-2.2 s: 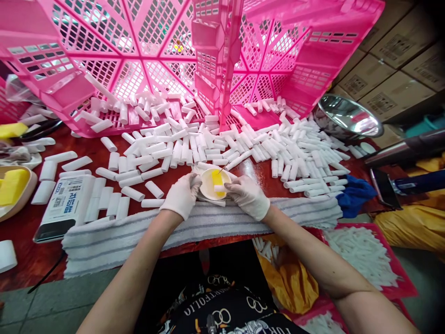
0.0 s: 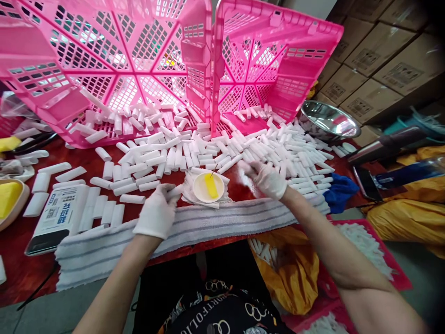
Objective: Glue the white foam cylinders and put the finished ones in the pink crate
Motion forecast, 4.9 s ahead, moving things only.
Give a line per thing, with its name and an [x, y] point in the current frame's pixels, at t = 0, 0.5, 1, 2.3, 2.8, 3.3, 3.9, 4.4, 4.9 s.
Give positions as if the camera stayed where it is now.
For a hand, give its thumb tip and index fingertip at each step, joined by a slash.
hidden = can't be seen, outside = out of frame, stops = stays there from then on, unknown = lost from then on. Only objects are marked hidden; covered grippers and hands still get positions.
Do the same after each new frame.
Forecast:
short white cylinder: [174, 192] [189, 181] [189, 182] [211, 211] [239, 224] hidden hidden hidden hidden
slim white cylinder: [245, 167] [214, 184] [215, 188] [226, 206] [250, 221] hidden hidden hidden hidden
short white cylinder: [149, 186] [149, 186] [149, 186] [149, 186] [149, 186] [152, 189] [181, 187] [185, 183] [178, 194]
slim white cylinder: hidden hidden hidden hidden hidden [267, 170] [215, 180] [213, 188] [215, 191]
left hand: [177, 193]/[172, 186] [192, 182]/[189, 178] [193, 181]/[189, 179] [218, 212]/[215, 208] [231, 212]/[231, 212] [152, 191]/[148, 184] [184, 191]/[181, 182] [187, 188]/[187, 176] [189, 195]/[182, 188]
right hand: [245, 172]/[243, 170] [219, 186]/[217, 182] [218, 189]/[214, 183] [232, 196]/[232, 200] [257, 205]/[256, 220] [261, 168]/[267, 171] [214, 180]/[216, 179] [218, 185]/[215, 186] [218, 194]/[215, 189]

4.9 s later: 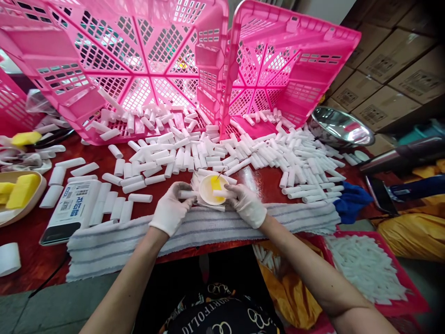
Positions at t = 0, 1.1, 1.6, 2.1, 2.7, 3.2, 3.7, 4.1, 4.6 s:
short white cylinder: [187, 194] [229, 226] hidden hidden hidden hidden hidden hidden hidden
slim white cylinder: [222, 193] [241, 224] hidden hidden hidden hidden hidden hidden hidden
short white cylinder: [140, 198] [140, 198] [143, 197] [182, 186] [195, 186] [195, 186] [195, 186] [192, 187] [216, 210]
slim white cylinder: hidden hidden hidden hidden [222, 184] [223, 191] [224, 197] [225, 202] [236, 206]
left hand: [196, 196]/[190, 188] [227, 212]/[230, 224] [145, 195]/[146, 187] [188, 187]/[180, 184] [199, 188]/[195, 179] [198, 188]/[195, 180] [198, 189]/[195, 180] [199, 190]/[194, 184] [225, 213]/[221, 207]
right hand: [225, 196]/[222, 191] [248, 209]/[244, 220] unknown

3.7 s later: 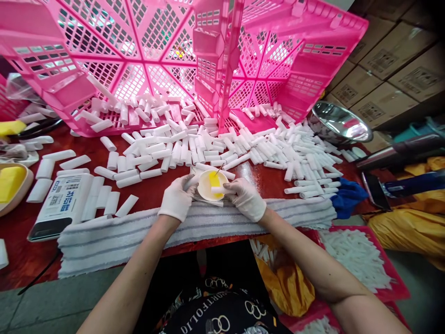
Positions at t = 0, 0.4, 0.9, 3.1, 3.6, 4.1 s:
short white cylinder: [192, 181] [189, 183] [215, 206] hidden hidden hidden
slim white cylinder: [222, 192] [223, 197] [235, 201] hidden hidden hidden
slim white cylinder: hidden hidden hidden [219, 180] [220, 183] [223, 191]
left hand: [196, 184]/[192, 175] [197, 185]/[191, 179] [223, 209]/[219, 203] [192, 182]/[183, 178] [196, 189]/[195, 182] [184, 183]/[179, 179]

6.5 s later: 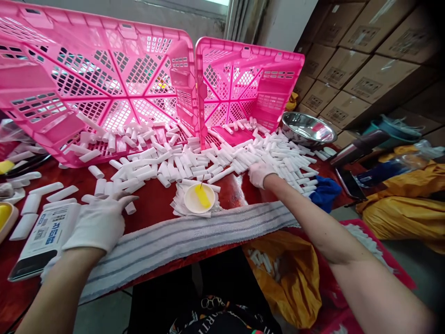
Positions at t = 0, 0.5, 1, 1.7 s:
short white cylinder: [129, 206] [156, 195] [170, 202] [179, 201]
slim white cylinder: hidden [207, 189] [204, 194] [209, 202]
left hand: [125, 210]/[140, 199] [164, 194]/[159, 190] [183, 203]/[179, 196] [184, 202]/[182, 196]

